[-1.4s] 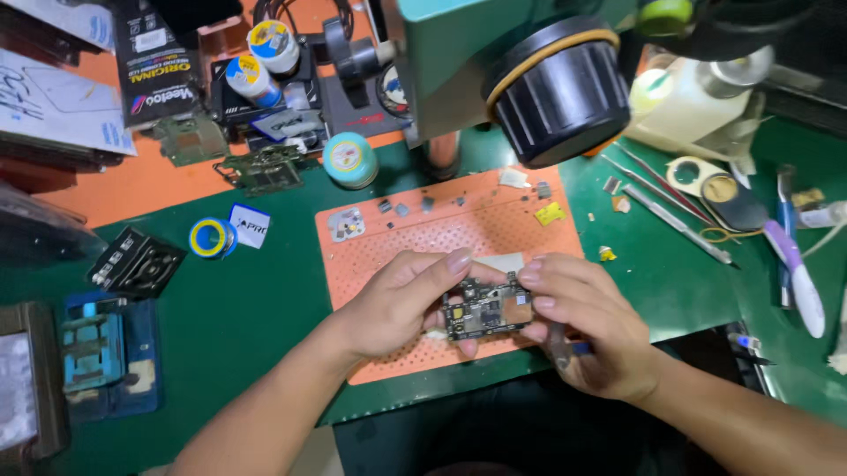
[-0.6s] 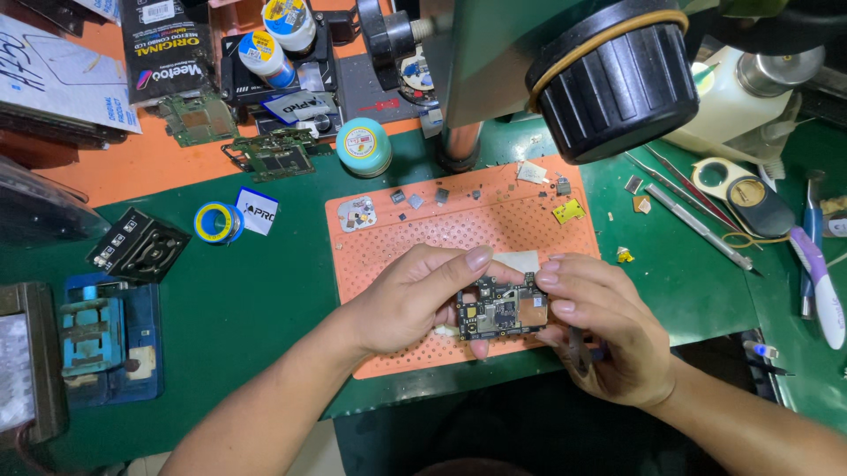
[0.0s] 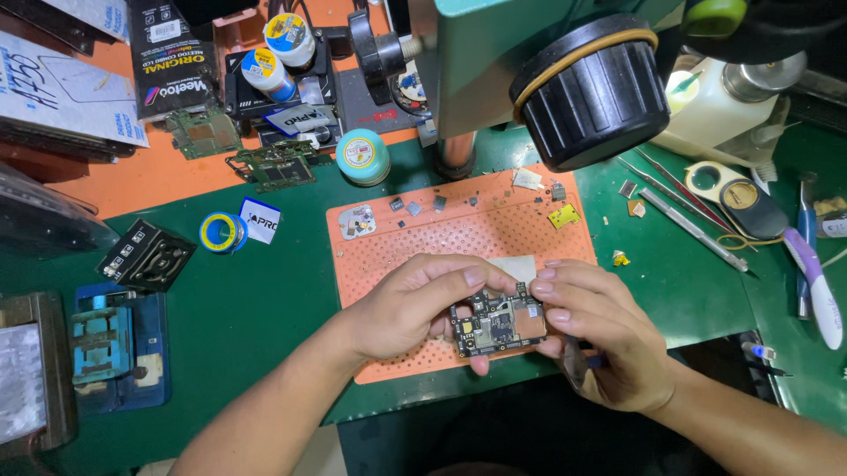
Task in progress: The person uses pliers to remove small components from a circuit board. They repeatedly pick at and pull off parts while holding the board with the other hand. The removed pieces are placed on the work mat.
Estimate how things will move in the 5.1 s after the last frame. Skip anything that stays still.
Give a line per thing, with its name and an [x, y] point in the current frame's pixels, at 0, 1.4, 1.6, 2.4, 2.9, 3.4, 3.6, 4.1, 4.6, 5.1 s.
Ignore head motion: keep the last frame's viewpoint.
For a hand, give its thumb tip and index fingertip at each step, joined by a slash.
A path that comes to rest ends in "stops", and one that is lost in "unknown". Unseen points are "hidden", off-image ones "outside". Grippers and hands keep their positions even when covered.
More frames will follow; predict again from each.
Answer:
phone circuit board with copper shield: [498, 323] [512, 319] [514, 316] [524, 321] [512, 311] [502, 300] [501, 299] [501, 296] [506, 299] [511, 302]
blue-handled pliers: [582, 362] [584, 323] [579, 325] [569, 321] [581, 325] [588, 317] [585, 314] [584, 310] [567, 316] [563, 313]
left hand: [480, 276]/[516, 293] [530, 370]/[485, 296] [534, 361]/[489, 301] [546, 359]/[501, 313] [545, 364]/[484, 284] [519, 342]/[474, 277] [519, 339]/[472, 275] [519, 339]/[472, 275] [525, 341]/[478, 284] [536, 339]/[489, 287]
right hand: [551, 343]/[556, 318] [584, 344]/[580, 291] [575, 346]/[578, 290] [561, 333]/[574, 290] [583, 340]/[582, 297] [587, 345]/[589, 277] [572, 337]/[586, 277] [577, 332]/[583, 272] [558, 340]/[570, 286] [556, 329]/[568, 287]

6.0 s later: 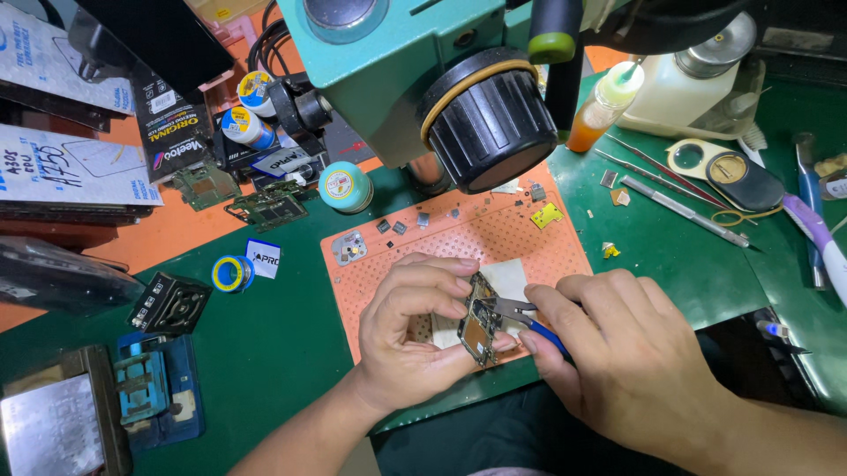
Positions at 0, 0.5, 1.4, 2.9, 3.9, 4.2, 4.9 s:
phone circuit board with copper shield: [479, 319] [482, 320] [491, 326] [493, 330] [474, 327] [481, 329] [490, 331]
left hand: [515, 344]/[456, 311] [518, 347]/[458, 315] [517, 341]/[474, 323] [523, 353]/[470, 321] [488, 364]/[455, 294] [500, 372]/[458, 301] [519, 366]/[465, 311]

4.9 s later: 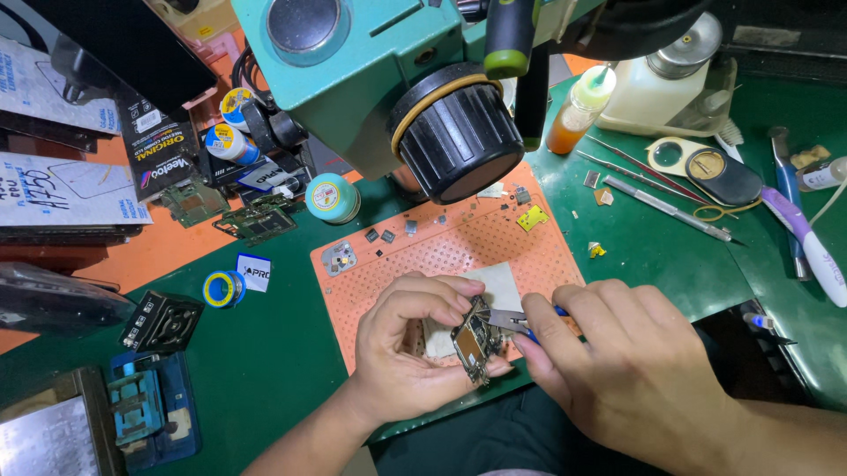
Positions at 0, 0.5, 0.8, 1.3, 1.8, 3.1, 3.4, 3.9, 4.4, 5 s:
phone circuit board with copper shield: [475, 338] [468, 339] [460, 354] [456, 319] [456, 318] [476, 346] [470, 313] [455, 299] stops
blue-handled pliers: [528, 325] [529, 337] [538, 358] [557, 341] [557, 344] [562, 361] [561, 334] [531, 319] [524, 322] [524, 320]
left hand: [505, 372]/[450, 320] [481, 374]/[458, 309] [455, 375]/[473, 314] [474, 341]/[476, 359] [471, 339]/[476, 363] [477, 384]/[475, 411] [478, 345]/[477, 376] [465, 325]/[461, 367] [465, 329]/[458, 352] [469, 331]/[479, 346]
right hand: [518, 343]/[536, 305] [531, 352]/[537, 333] [538, 368]/[531, 356] [532, 373]/[492, 304] [540, 375]/[495, 315] [557, 393]/[493, 345] [550, 362]/[497, 317] [528, 336]/[513, 292] [520, 339]/[522, 304] [521, 337]/[525, 308]

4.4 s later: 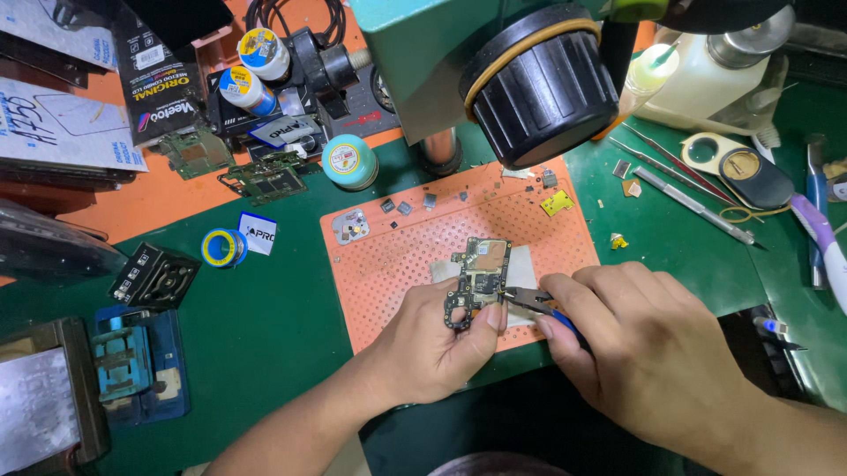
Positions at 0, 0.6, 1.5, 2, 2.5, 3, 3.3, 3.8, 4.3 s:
phone circuit board with copper shield: [480, 282] [479, 282] [478, 291] [491, 298] [496, 317] [485, 321] [487, 324] [484, 331] [459, 278]
blue-handled pliers: [549, 308] [549, 306] [545, 314] [573, 321] [581, 336] [620, 318] [634, 322] [574, 308] [576, 276]
left hand: [495, 309]/[481, 332] [498, 312]/[502, 329] [497, 314]/[518, 319] [495, 328]/[472, 344] [489, 349]/[483, 352] [475, 356]/[458, 352] [480, 357]/[456, 366] [476, 363]/[446, 357] [471, 309]/[431, 329]
right hand: [544, 325]/[549, 290] [545, 323]/[551, 294] [541, 337]/[534, 276] [556, 351]/[519, 291] [568, 373]/[523, 317] [627, 347]/[583, 300] [647, 347]/[597, 295] [569, 329]/[558, 298] [554, 290]/[575, 267]

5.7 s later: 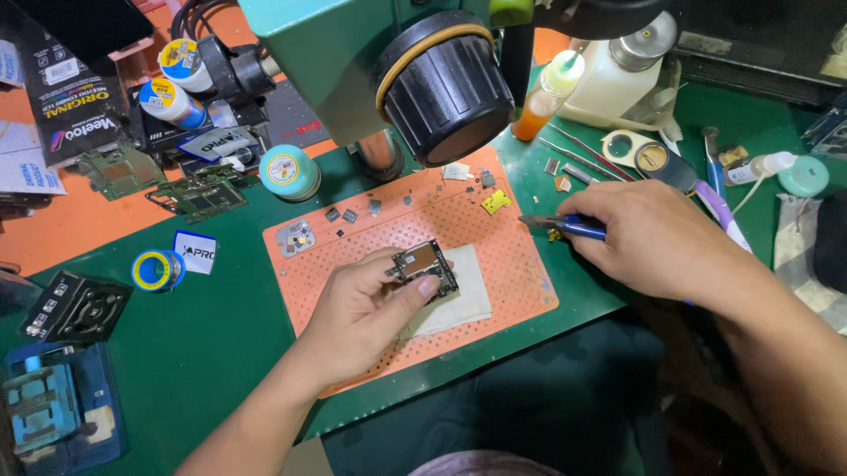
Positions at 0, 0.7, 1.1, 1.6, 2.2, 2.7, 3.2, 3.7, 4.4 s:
phone circuit board with copper shield: [423, 271] [451, 284] [430, 313] [418, 309] [423, 311] [426, 311] [428, 312] [425, 308] [418, 307]
blue-handled pliers: [569, 225] [517, 265] [509, 271] [487, 289] [486, 294] [485, 295] [487, 296] [489, 293] [494, 290]
left hand: [430, 283]/[426, 300] [441, 310]/[441, 238] [416, 347]/[415, 269] [417, 338]/[403, 270] [427, 346]/[410, 272] [429, 349]/[409, 274] [431, 347]/[418, 272] [416, 335]/[415, 258] [393, 314]/[422, 240]
right hand: [574, 237]/[560, 220] [488, 287]/[483, 266] [492, 296]/[475, 258] [499, 312]/[480, 269] [494, 318]/[479, 274] [493, 319]/[479, 276] [493, 319]/[486, 277] [497, 314]/[486, 269] [499, 312]/[490, 269]

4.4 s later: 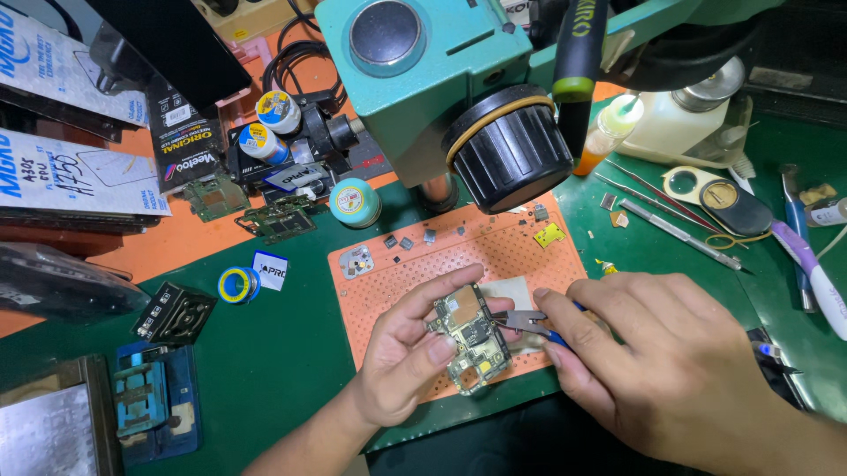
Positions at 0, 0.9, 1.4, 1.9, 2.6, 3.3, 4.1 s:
phone circuit board with copper shield: [471, 337] [468, 346] [475, 342] [475, 354] [473, 361] [471, 362] [473, 349]
blue-handled pliers: [547, 327] [539, 339] [541, 332] [549, 350] [550, 362] [551, 361] [544, 340]
left hand: [448, 343]/[476, 273] [440, 337]/[488, 286] [452, 342]/[485, 284] [460, 329]/[511, 310] [463, 328]/[519, 332] [458, 337]/[512, 326] [450, 336]/[500, 293]
right hand: [551, 348]/[543, 305] [537, 356]/[539, 314] [537, 348]/[542, 304] [553, 366]/[541, 337] [558, 381]/[533, 361] [556, 380]/[541, 362] [543, 353]/[544, 316]

